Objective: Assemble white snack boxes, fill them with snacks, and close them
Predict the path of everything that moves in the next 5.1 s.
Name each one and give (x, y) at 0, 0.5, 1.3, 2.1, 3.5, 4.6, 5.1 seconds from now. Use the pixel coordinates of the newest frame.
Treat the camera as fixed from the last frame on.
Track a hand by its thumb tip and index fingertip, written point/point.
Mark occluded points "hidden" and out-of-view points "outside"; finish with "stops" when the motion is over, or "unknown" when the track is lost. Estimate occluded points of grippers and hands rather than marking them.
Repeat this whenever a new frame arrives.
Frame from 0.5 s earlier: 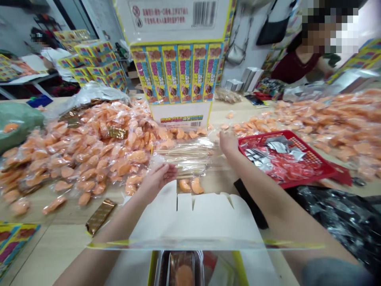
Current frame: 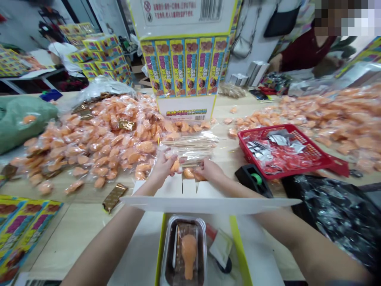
white and yellow snack box: (202, 242) (202, 242) (202, 242) (193, 236) (194, 236) (197, 245) (192, 258)
wrapped orange drumstick candy: (198, 172) (319, 266) (214, 253) (221, 264) hidden hidden hidden
wrapped orange drumstick candy: (174, 165) (151, 184) (48, 270) outside hidden hidden hidden
right hand: (195, 170)/(201, 165) (323, 252)/(315, 237) (227, 279)/(219, 257) (237, 217)/(229, 210) (239, 235)/(233, 228) (237, 266)/(236, 237) (240, 259)/(229, 212)

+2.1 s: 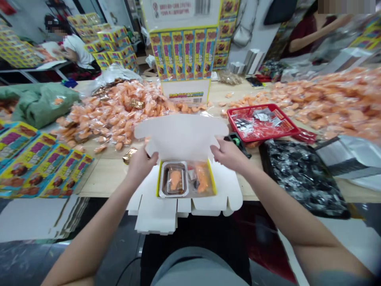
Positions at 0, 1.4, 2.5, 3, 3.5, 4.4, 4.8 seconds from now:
left hand: (157, 154)/(154, 152) (169, 167)/(167, 155) (157, 154)/(162, 153) (161, 189)/(167, 177) (192, 172)/(212, 156) (195, 174)/(201, 172) (194, 177)/(207, 170)
right hand: (212, 147)/(209, 147) (207, 143)/(207, 148) (207, 165)/(209, 154) (207, 156)/(207, 145) (249, 148)/(249, 150) (235, 169)/(231, 159) (210, 167)/(218, 154)

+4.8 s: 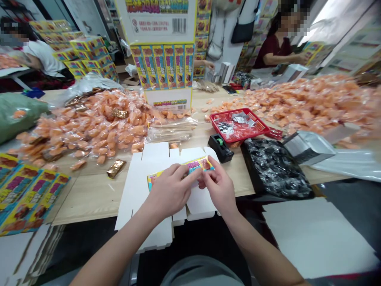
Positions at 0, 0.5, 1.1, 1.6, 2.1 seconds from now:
left hand: (187, 182)/(198, 173) (199, 174)/(195, 167) (171, 184)/(175, 165) (167, 186)/(171, 178) (157, 198)/(165, 190)
right hand: (201, 170)/(206, 157) (211, 176)/(216, 161) (230, 149)/(231, 150) (231, 163)/(230, 164) (171, 182)/(186, 163)

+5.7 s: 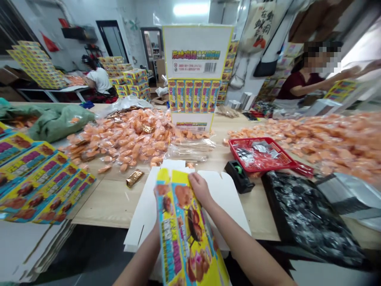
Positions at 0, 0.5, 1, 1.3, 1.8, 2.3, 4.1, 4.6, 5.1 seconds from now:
white and yellow snack box: (188, 230) (227, 221) (219, 212) (222, 201) (216, 203) (209, 205) hidden (186, 196) (184, 190)
wrapped wooden skewer: hidden hidden hidden hidden hidden hidden hidden (202, 144) (184, 190)

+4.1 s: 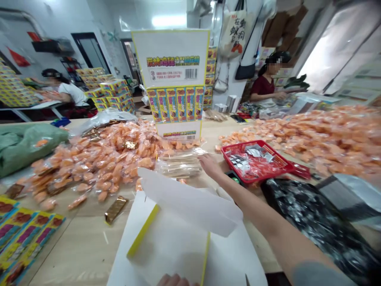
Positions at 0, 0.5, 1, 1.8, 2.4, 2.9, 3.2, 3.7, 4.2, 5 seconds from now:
white and yellow snack box: hidden (180, 229) (176, 225) (187, 234) (204, 245) (194, 229) (195, 228) (194, 234) stops
wrapped wooden skewer: hidden (192, 159) (176, 222) (215, 261) (215, 261) (215, 261) (215, 261) hidden hidden hidden
foil tray: hidden hidden hidden (356, 197) (358, 192) (189, 247) (184, 246) (178, 252) stops
wrapped black round piece: hidden hidden hidden hidden hidden hidden (296, 211) (209, 245) hidden hidden
gold foil packet: (115, 209) (115, 209) (115, 209) (115, 209) (115, 209) (115, 209) (115, 209) (111, 204) (181, 235) (182, 246)
right hand: (204, 160)/(199, 158) (203, 154)/(201, 156) (189, 240)/(186, 241) (360, 200)/(356, 204) (365, 221)/(356, 219) (307, 201)/(302, 189) (283, 213)/(280, 195) (216, 240)/(204, 233) (174, 236)/(174, 220) (181, 267)/(174, 263)

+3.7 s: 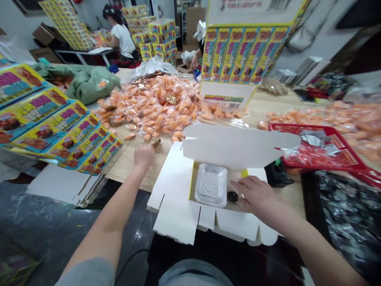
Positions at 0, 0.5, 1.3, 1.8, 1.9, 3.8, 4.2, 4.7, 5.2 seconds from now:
foil tray: (211, 185) (211, 185) (211, 185) (211, 185) (211, 185) (201, 195) stops
wrapped black round piece: (233, 196) hidden hidden (235, 205) (235, 205) (235, 205) (235, 205) (235, 205) hidden
gold foil packet: (154, 144) (210, 181) (209, 188) (208, 191) stops
wrapped orange drumstick candy: hidden hidden hidden (155, 146) (170, 169) (208, 192) (209, 190) (205, 191) (205, 191)
left hand: (155, 145)/(152, 147) (190, 184)/(188, 176) (173, 127)/(171, 124) (166, 148)/(167, 148) (174, 161)/(176, 160) (208, 205)/(216, 196) (207, 203)/(216, 196) (168, 154)/(169, 153) (201, 133)/(200, 134)
right hand: (242, 194)/(231, 186) (209, 177)/(209, 167) (209, 198)/(203, 194) (247, 198)/(241, 190) (250, 198)/(245, 190) (308, 135)/(309, 137) unknown

